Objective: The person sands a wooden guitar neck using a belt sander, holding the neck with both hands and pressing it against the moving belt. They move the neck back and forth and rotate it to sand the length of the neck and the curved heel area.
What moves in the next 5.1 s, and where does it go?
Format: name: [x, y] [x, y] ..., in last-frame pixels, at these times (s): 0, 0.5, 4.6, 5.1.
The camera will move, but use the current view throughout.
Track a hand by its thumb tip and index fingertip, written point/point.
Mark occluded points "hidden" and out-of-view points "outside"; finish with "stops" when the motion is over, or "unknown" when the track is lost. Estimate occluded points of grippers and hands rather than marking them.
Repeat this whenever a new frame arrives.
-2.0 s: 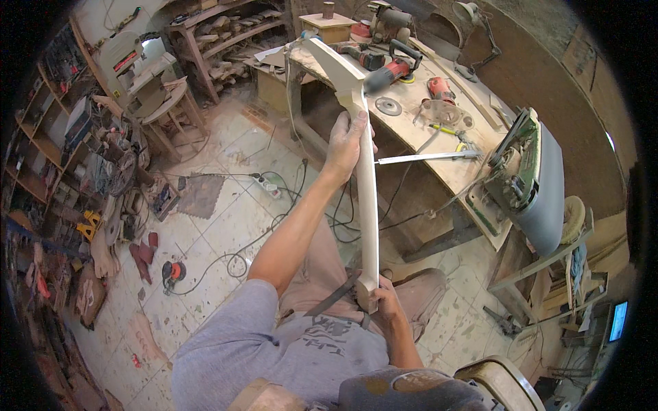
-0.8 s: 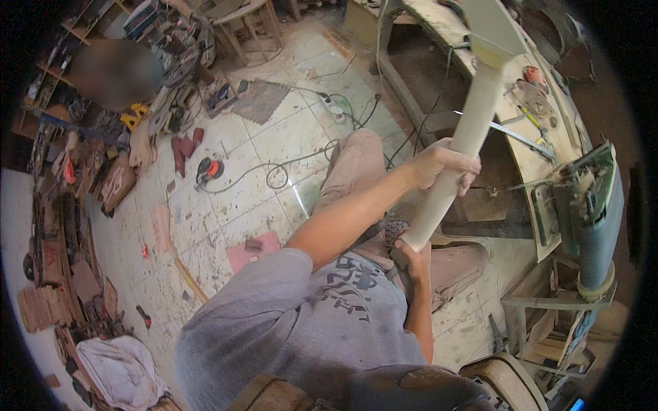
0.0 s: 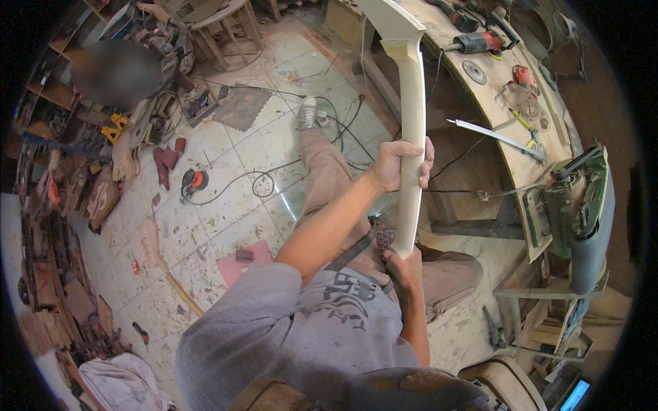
pale wooden guitar neck: [413, 134] [418, 135] [425, 137] [430, 138]

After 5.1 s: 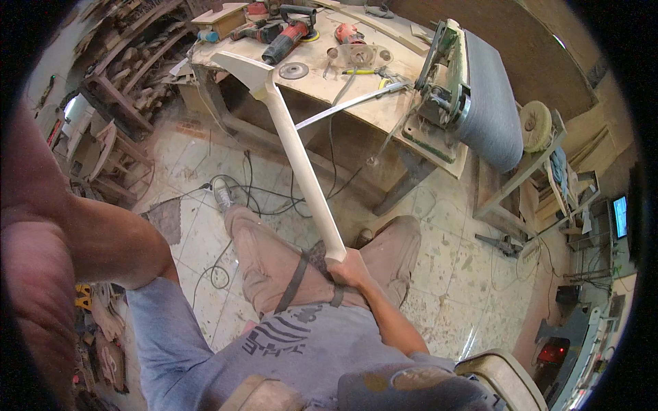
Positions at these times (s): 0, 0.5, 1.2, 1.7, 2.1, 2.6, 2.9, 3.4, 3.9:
pale wooden guitar neck: [296, 154] [299, 150] [309, 146] [310, 147] [310, 150] [318, 140] [311, 145] stops

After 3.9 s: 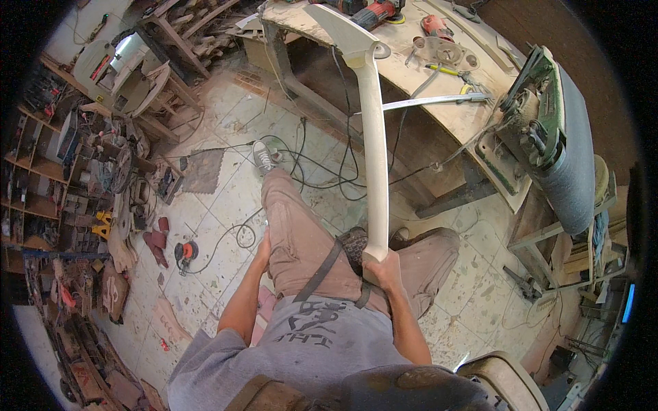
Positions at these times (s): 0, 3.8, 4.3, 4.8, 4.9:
pale wooden guitar neck: [374, 134] [374, 132] [367, 111] [376, 134] [375, 133]
right hand: [363, 263]/[368, 253] [362, 260]/[369, 250] [366, 269]/[369, 257] [369, 276]/[368, 267] [368, 276]/[368, 266]

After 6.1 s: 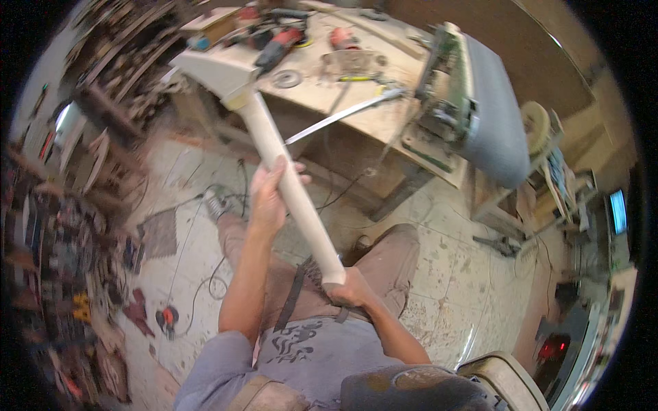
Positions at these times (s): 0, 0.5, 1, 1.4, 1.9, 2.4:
pale wooden guitar neck: [280, 166] [280, 166] [288, 167] [275, 164] [253, 153] [242, 156]
left hand: [278, 158]/[286, 158] [281, 156]/[287, 157] [284, 160]/[289, 158] [275, 155]/[276, 150] [235, 127]/[242, 130] [222, 130]/[237, 137]
right hand: [328, 291]/[329, 282] [324, 292]/[325, 281] [331, 291]/[329, 283] [335, 284]/[332, 270] [371, 248]/[351, 248] [277, 224]/[319, 170]

